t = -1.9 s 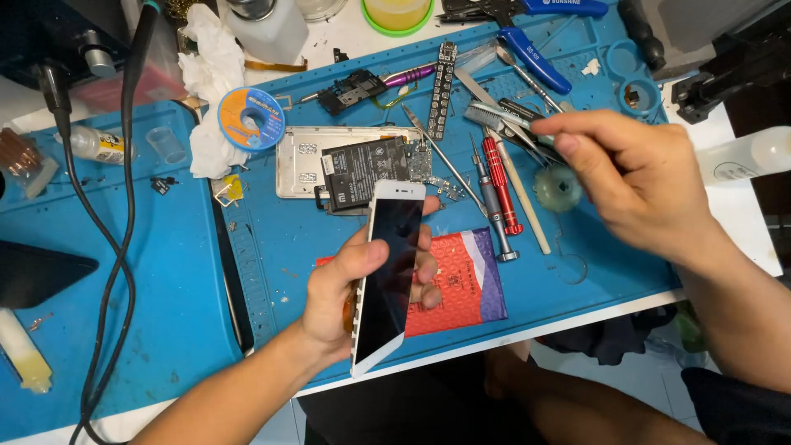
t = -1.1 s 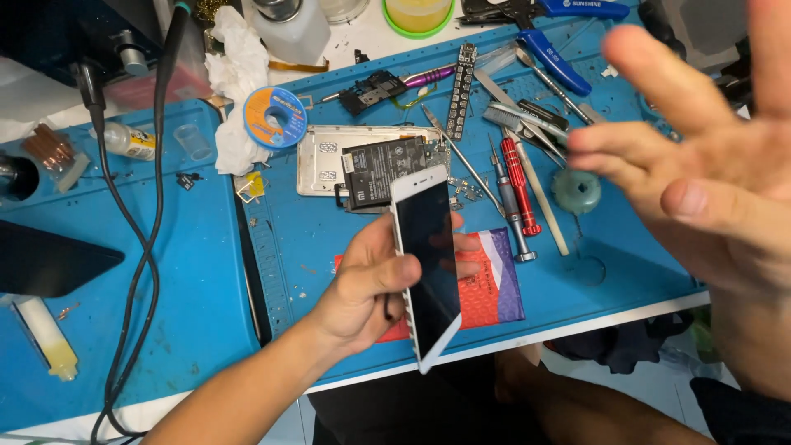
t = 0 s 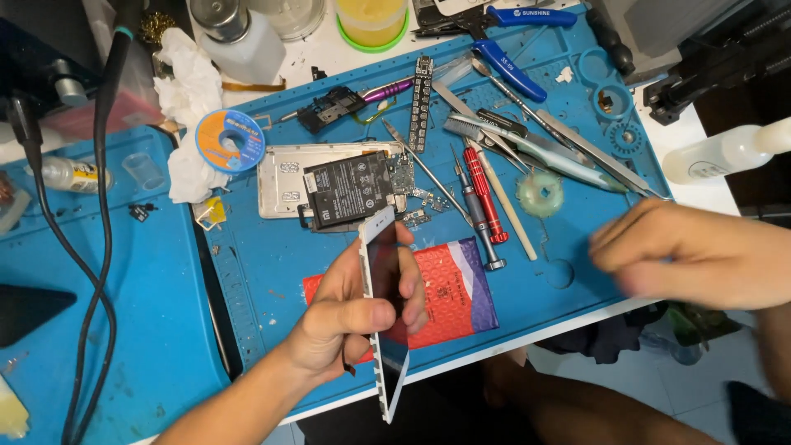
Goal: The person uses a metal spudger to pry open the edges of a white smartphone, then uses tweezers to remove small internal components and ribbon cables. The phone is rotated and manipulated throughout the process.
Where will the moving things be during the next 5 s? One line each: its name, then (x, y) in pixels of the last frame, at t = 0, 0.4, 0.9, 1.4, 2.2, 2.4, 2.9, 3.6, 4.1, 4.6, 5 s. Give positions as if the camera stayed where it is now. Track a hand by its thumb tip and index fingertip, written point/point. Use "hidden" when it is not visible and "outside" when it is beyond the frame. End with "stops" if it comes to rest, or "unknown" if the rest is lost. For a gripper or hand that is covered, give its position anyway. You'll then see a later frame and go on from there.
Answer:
white smartphone screen assembly: (386, 309) (399, 305) (391, 297) (386, 307) (401, 286) (412, 277) (420, 273) (409, 259) (401, 264) (396, 268) (394, 266)
gray screwdriver: (477, 216) (477, 216) (477, 216) (477, 216) (477, 216) (477, 216) (477, 216) (477, 216) (477, 216) (477, 216) (473, 193)
left hand: (393, 313)/(410, 243) (419, 308)/(421, 245) (408, 287)/(410, 233) (401, 292)/(408, 245) (384, 272)/(393, 239) (397, 273)/(401, 224) (404, 290)/(406, 227) (405, 280)/(412, 231) (404, 275)/(398, 209) (402, 280)/(402, 228) (399, 282)/(410, 228)
right hand: (605, 277)/(668, 293) (535, 263)/(624, 287) (568, 244)/(650, 285) (597, 188)/(593, 144) (624, 172)/(645, 195) (589, 181)/(610, 232) (580, 203)/(554, 161) (504, 221)/(522, 213) (503, 195)/(506, 190) (487, 185)/(484, 185) (472, 216)/(473, 188)

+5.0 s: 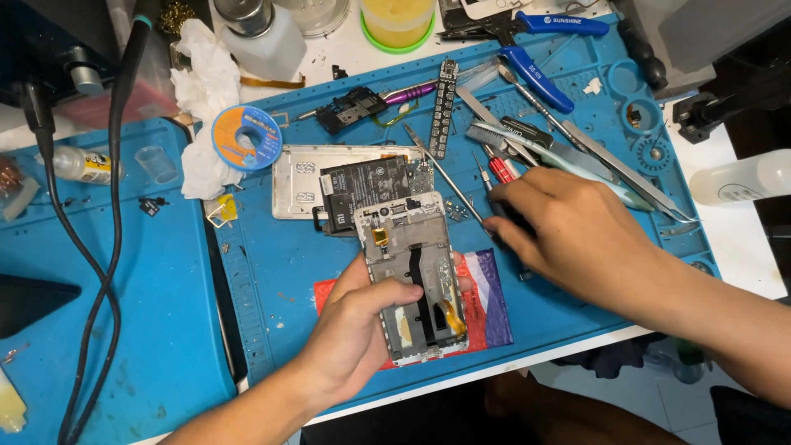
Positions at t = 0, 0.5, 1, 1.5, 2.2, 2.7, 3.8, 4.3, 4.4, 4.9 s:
white smartphone screen assembly: (412, 277) (411, 281) (398, 297) (366, 298) (403, 299) (418, 330) (415, 337) stops
long metal spudger: (447, 179) (447, 179) (447, 179) (453, 181) (525, 116) (591, 144) (601, 190) (607, 179) (525, 186) (573, 153)
pale green toothbrush: (560, 162) (560, 162) (571, 165) (575, 171) stops
gray screwdriver: (496, 204) (506, 239) stops
left hand: (418, 295)/(429, 237) (420, 281)/(430, 236) (398, 280)/(399, 242) (365, 275)/(411, 224) (346, 235)/(453, 243) (397, 274)/(477, 297) (414, 278)/(476, 324) (418, 269)/(476, 332) stops
right hand: (493, 228)/(496, 199) (495, 220)/(489, 188) (522, 171)/(512, 148) (465, 198)/(451, 172) (495, 186)/(506, 125) (457, 259)/(455, 231) (456, 265)/(457, 248) (452, 269)/(449, 251) (452, 265)/(445, 247) (452, 257)/(443, 249)

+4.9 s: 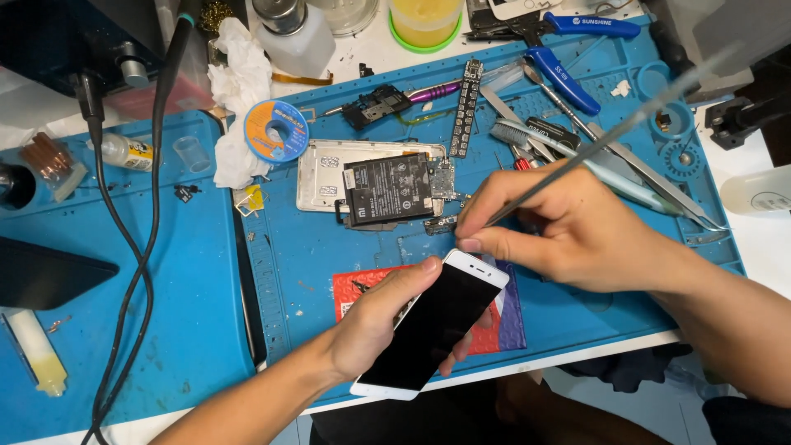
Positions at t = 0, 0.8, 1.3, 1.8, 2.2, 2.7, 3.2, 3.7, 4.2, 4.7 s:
white smartphone screen assembly: (431, 325) (430, 322) (418, 328) (437, 270) (396, 242) (254, 228) (262, 198) (273, 209) (266, 217) (268, 215)
long metal spudger: (593, 148) (577, 149) (485, 256) hidden hidden hidden hidden hidden hidden hidden
left hand: (439, 258)/(489, 319) (429, 255)/(487, 298) (439, 262)/(478, 318) (277, 201)/(450, 192) (316, 323)/(383, 149) (197, 251)/(331, 176) (172, 189)/(328, 174) (184, 205)/(325, 189) (182, 211)/(319, 192) (185, 211)/(316, 196)
right hand: (469, 248)/(461, 239) (480, 252)/(462, 225) (499, 265)/(482, 245) (553, 219)/(545, 241) (523, 205)/(509, 231) (400, 236)/(402, 272) (405, 232)/(401, 256) (390, 255)/(403, 294) (380, 261)/(394, 297) (378, 261)/(388, 296)

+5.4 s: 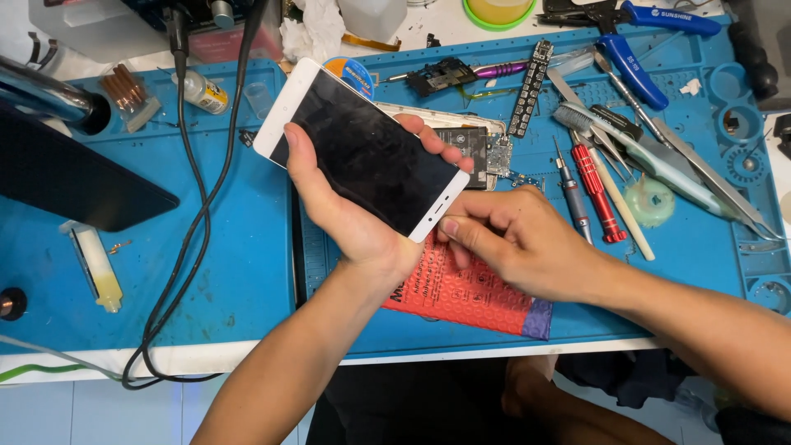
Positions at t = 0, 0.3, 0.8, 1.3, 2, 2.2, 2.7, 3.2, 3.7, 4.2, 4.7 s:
white smartphone screen assembly: (361, 151) (359, 152) (355, 151) (397, 121) (398, 153) (395, 136) (403, 139) (378, 142) (389, 144) (325, 134) (437, 148)
left hand: (289, 131)/(415, 136) (288, 136)/(415, 141) (283, 138)/(411, 139) (395, 163)/(424, 59) (413, 161)/(422, 130) (404, 148)/(414, 108) (421, 152)/(411, 112) (407, 139)/(402, 136) (401, 136)/(395, 132) (301, 116)/(345, 124) (461, 167)/(438, 130)
right hand: (442, 223)/(447, 254) (437, 229)/(451, 271) (434, 227)/(433, 264) (497, 180)/(480, 193) (513, 190)/(512, 168) (506, 191)/(505, 165) (511, 179)/(513, 172) (501, 180)/(513, 200) (506, 202)/(515, 209) (537, 219)/(563, 257) (590, 188)/(576, 129)

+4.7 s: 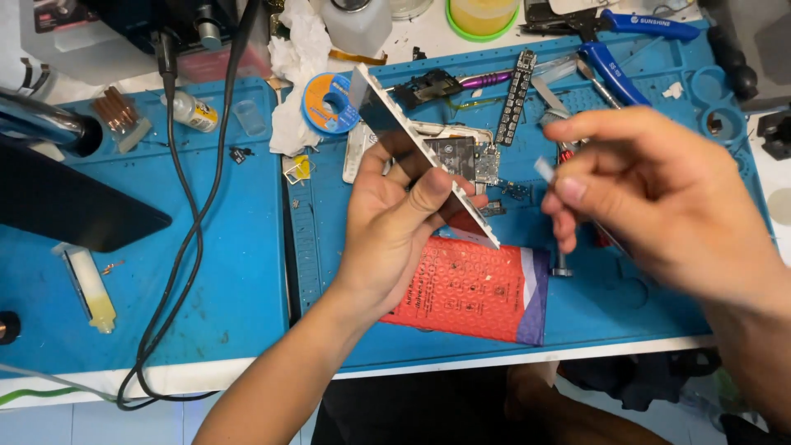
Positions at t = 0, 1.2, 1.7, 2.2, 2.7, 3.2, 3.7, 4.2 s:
white smartphone screen assembly: (420, 158) (415, 159) (413, 165) (419, 148) (420, 150) (414, 160) (404, 156) (411, 162)
long metal spudger: (581, 208) (669, 164) (659, 189) (665, 197) (627, 233) (611, 233) (644, 194) (619, 249)
left hand: (443, 176)/(421, 140) (464, 186)/(455, 147) (464, 188)/(475, 155) (471, 186)/(471, 157) (474, 194)/(459, 157) (463, 200)/(436, 158) (463, 181)/(445, 145) (470, 191)/(443, 154)
right hand: (571, 193)/(555, 136) (539, 185)/(561, 171) (516, 195)/(533, 182) (521, 187)/(541, 177) (518, 195)/(529, 195) (503, 209)/(516, 209) (502, 216)/(504, 200) (502, 212)/(516, 214)

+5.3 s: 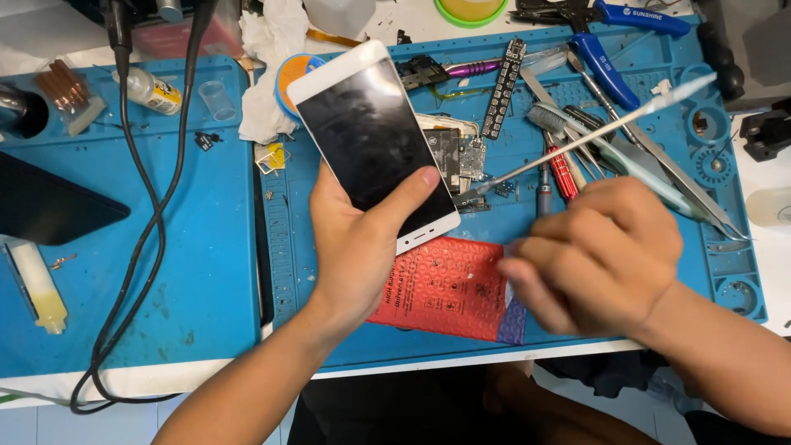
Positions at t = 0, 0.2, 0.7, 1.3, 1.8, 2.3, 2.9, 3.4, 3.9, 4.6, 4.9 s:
white smartphone screen assembly: (373, 148) (392, 151) (392, 147) (385, 158) (393, 160) (398, 162) (404, 162) (396, 151) (405, 164) (438, 186) (455, 196)
long metal spudger: (587, 138) (632, 150) (482, 204) (480, 200) (483, 199) (485, 198) (482, 198) (487, 194) (485, 196) (496, 183) (506, 169)
left hand: (433, 174)/(392, 140) (450, 186)/(412, 153) (452, 187)/(417, 142) (447, 194)/(410, 147) (458, 200)/(418, 147) (464, 204)/(424, 151) (467, 209)/(429, 159) (462, 196)/(418, 142) (471, 210)/(421, 155) (497, 237)/(460, 185) (510, 247)/(477, 186)
right hand: (504, 265)/(523, 254) (482, 210)/(477, 186) (492, 212)/(489, 211) (484, 212)/(484, 208) (489, 210)/(485, 207) (492, 208)/(485, 205) (489, 207)/(488, 206) (496, 200)/(497, 210) (495, 203)/(492, 207) (504, 189)/(501, 195) (513, 175)/(513, 185)

